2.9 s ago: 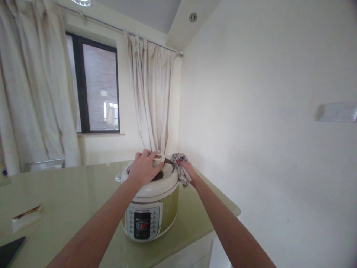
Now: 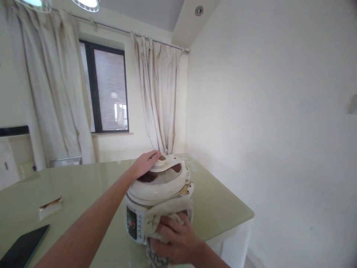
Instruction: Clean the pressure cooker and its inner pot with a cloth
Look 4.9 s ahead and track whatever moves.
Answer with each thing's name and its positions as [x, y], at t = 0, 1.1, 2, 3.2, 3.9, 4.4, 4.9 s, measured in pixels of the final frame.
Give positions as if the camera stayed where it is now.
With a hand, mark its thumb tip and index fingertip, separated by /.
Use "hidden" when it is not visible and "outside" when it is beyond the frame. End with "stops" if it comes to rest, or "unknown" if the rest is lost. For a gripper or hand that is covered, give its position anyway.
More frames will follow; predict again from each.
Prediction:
patterned beige cloth: [164, 223] [184, 225] [166, 228] [191, 214] [180, 173] [182, 172] hidden
left hand: [161, 153]/[162, 156] [170, 155]/[161, 155] [165, 157]/[164, 159] [165, 159]/[163, 157] [164, 153]/[166, 160] stops
right hand: [158, 250]/[152, 244] [181, 236]/[185, 209] [151, 259]/[149, 238] [187, 220]/[187, 198] [180, 177]/[178, 161] [172, 179]/[171, 171] unknown

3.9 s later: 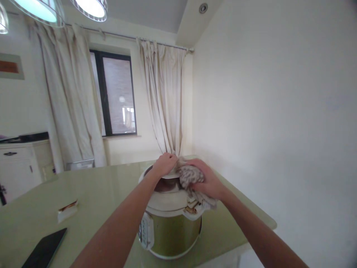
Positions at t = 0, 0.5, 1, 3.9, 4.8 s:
patterned beige cloth: [193, 179] [195, 179] hidden hidden [176, 243]
left hand: [174, 157]/[176, 165] [172, 157]/[176, 160] [172, 158]/[174, 160] [175, 163]/[172, 159] [173, 163]/[171, 159]
right hand: [192, 184]/[190, 166] [185, 187]/[183, 177] unknown

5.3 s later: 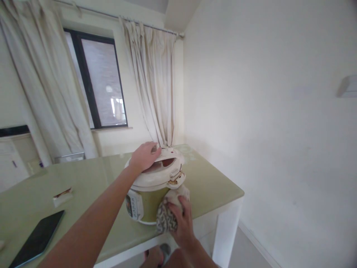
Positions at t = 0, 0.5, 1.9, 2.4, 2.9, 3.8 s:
white pressure cooker lid: [155, 167] [150, 168] [145, 170] stops
patterned beige cloth: [169, 210] [200, 171] [140, 254] [116, 227] [102, 213] [104, 214]
left hand: [158, 148]/[157, 144] [177, 179]/[181, 175] [139, 261]/[117, 231] unknown
right hand: [170, 217]/[168, 204] [200, 164]/[194, 159] [143, 263]/[143, 227] [136, 158]/[137, 148] [140, 160]/[143, 152] [134, 161]/[146, 152]

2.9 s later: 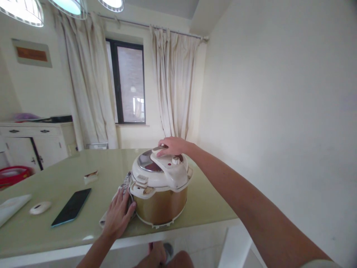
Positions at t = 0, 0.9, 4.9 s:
white pressure cooker lid: [161, 166] [162, 168] [194, 153]
left hand: [131, 202]/[129, 188] [148, 210]/[134, 190] [145, 208]/[132, 192]

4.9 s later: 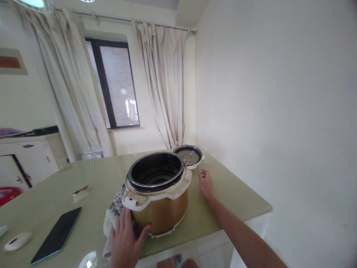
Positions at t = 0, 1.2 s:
gold and white pressure cooker body: [159, 211] [155, 195]
gold inner pot with dark lining: [156, 173] [154, 146]
patterned beige cloth: [114, 216] [117, 227]
left hand: [144, 223]/[128, 206] [171, 197]/[136, 201]

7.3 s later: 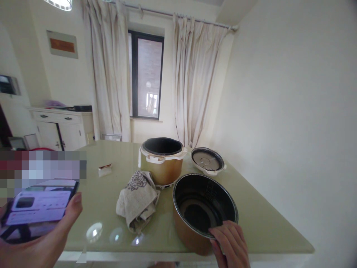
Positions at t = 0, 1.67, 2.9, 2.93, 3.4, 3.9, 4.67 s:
gold inner pot with dark lining: [204, 212] [205, 214] [216, 237] stops
patterned beige cloth: [138, 199] [138, 199] [191, 165] [191, 163] [194, 181] [197, 181] [195, 173]
right hand: [216, 238]/[210, 233] [212, 237]/[207, 233] [218, 158]/[218, 150] [219, 157]/[220, 148] [216, 175]/[215, 166] [217, 181]/[210, 151] [212, 171]/[215, 147]

